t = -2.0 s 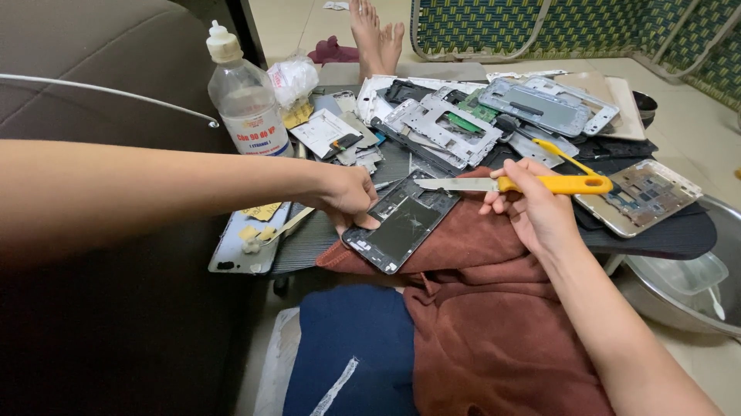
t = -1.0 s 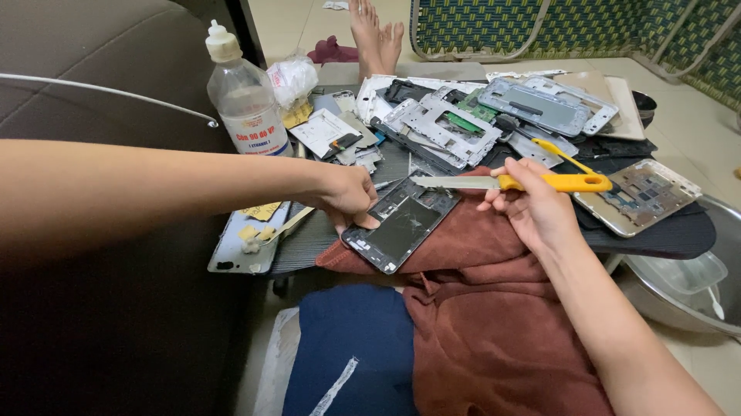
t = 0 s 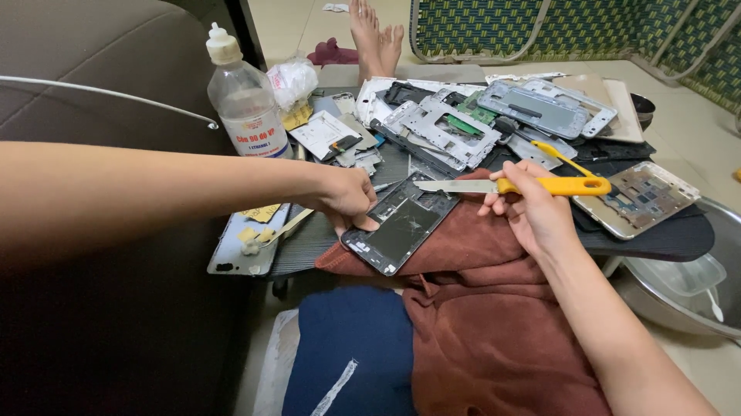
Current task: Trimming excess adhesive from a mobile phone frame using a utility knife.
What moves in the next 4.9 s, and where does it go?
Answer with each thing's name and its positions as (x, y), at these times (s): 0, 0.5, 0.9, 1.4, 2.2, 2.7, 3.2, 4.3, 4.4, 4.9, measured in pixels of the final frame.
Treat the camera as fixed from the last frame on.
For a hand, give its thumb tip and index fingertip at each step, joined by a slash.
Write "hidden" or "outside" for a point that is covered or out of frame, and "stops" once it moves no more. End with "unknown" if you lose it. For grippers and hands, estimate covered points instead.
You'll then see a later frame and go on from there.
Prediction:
right hand: (506, 159)/(498, 175) (507, 158)/(499, 172) (515, 158)/(513, 171) (504, 157)/(500, 175) (509, 158)/(502, 175) (505, 161)/(499, 177) (506, 157)/(499, 173) (510, 155)/(506, 174) (509, 156)/(508, 176) (522, 152)/(517, 171)

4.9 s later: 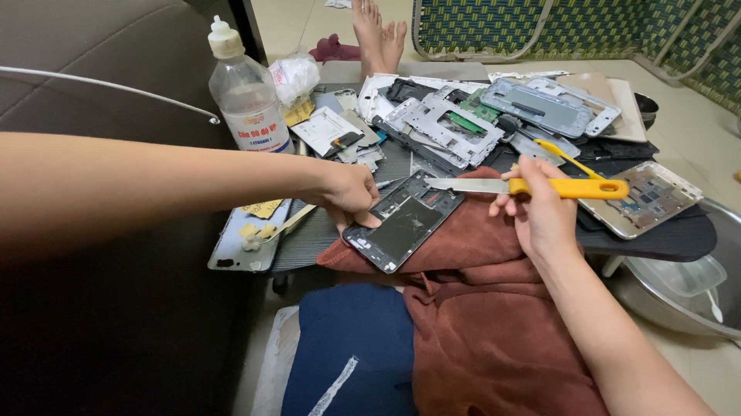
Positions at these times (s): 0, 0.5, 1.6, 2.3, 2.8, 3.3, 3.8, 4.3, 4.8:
black phone frame: (403, 222) (402, 221) (362, 216) (388, 233) (387, 234) (349, 225) (374, 232) stops
yellow-handled utility knife: (527, 186) (524, 186) (536, 181) (514, 191) (517, 190) (527, 184) (501, 196) (512, 187) (505, 191)
left hand: (372, 221)/(369, 223) (372, 222)/(365, 224) (332, 211)/(321, 206) (359, 235)/(349, 238) (361, 237)/(347, 236) (322, 224)/(312, 224) (346, 234)/(332, 234) (348, 237)/(340, 236) (346, 238)/(337, 237)
right hand: (523, 151)/(518, 170) (522, 152)/(511, 175) (544, 152)/(528, 168) (498, 162)/(504, 184) (511, 157)/(511, 179) (527, 154)/(529, 170) (483, 172)/(488, 193) (503, 157)/(506, 179) (493, 164)/(498, 185)

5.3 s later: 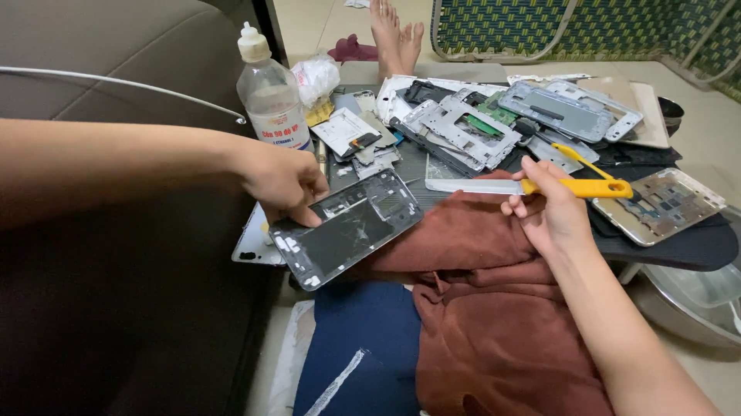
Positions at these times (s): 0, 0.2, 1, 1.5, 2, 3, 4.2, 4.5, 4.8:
black phone frame: (346, 229) (340, 224) (410, 224) (405, 228) (351, 225) (399, 223) (396, 227) stops
left hand: (320, 227)/(312, 225) (309, 217)/(307, 216) (378, 223)/(366, 223) (374, 229)/(364, 227) (324, 220)/(312, 219) (364, 224)/(359, 219) (362, 231)/(364, 232) stops
right hand: (529, 158)/(529, 176) (531, 157)/(529, 175) (547, 152)/(536, 174) (540, 153)/(529, 177) (541, 152)/(530, 177) (553, 159)/(544, 173) (529, 169)/(528, 173) (547, 160)/(532, 170) (543, 160)/(530, 168)

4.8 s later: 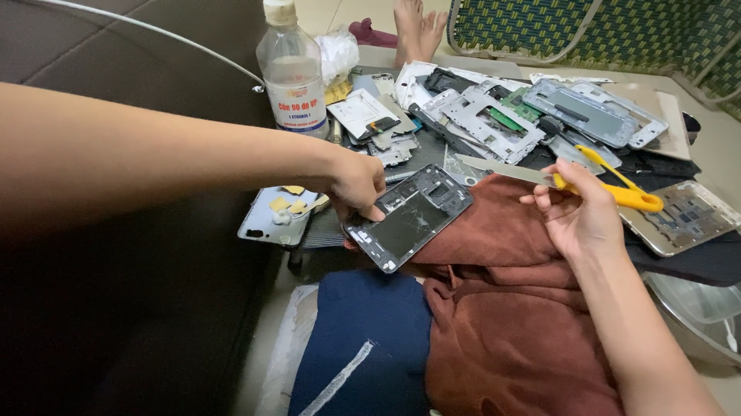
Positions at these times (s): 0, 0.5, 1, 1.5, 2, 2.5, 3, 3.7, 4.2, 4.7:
black phone frame: (408, 218) (407, 218) (407, 217) (405, 219) (404, 220) (404, 220) (399, 220) (335, 181) (340, 185) (376, 205)
left hand: (375, 217)/(371, 220) (374, 218)/(368, 218) (374, 218)/(368, 216) (371, 221)/(368, 218) (370, 219)/(368, 217) (369, 219)/(363, 219) (361, 217)/(356, 215) (318, 189)/(316, 184) (318, 185)/(314, 180) (340, 196)/(338, 194)
right hand: (567, 160)/(552, 167) (561, 165)/(555, 169) (560, 164)/(553, 169) (557, 165)/(556, 172) (558, 166)/(553, 171) (557, 169)/(560, 175) (555, 170)/(562, 180) (563, 171)/(568, 177) (567, 170)/(570, 171) (563, 172)/(562, 174)

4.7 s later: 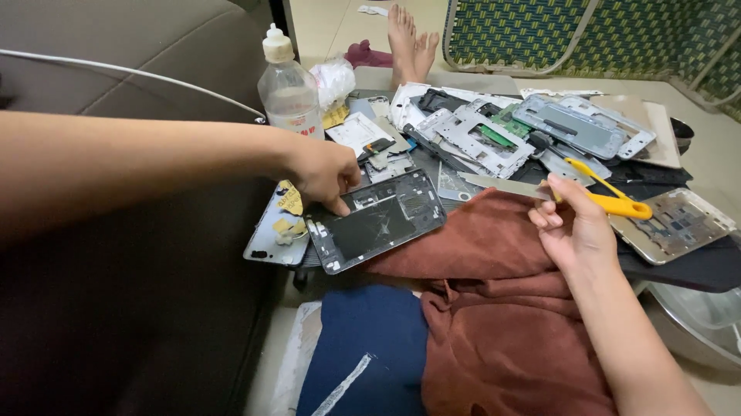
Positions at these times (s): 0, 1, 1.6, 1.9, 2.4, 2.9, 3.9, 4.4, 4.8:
black phone frame: (375, 221) (399, 210) (408, 231) (406, 234) (405, 234) (404, 235) (364, 229) (374, 224) (377, 240)
left hand: (340, 213)/(338, 212) (359, 204)/(361, 199) (376, 229)/(370, 226) (374, 235)/(368, 231) (372, 235)/(365, 232) (372, 236)/(368, 228) (327, 224)/(319, 218) (338, 220)/(334, 217) (341, 233)/(338, 231)

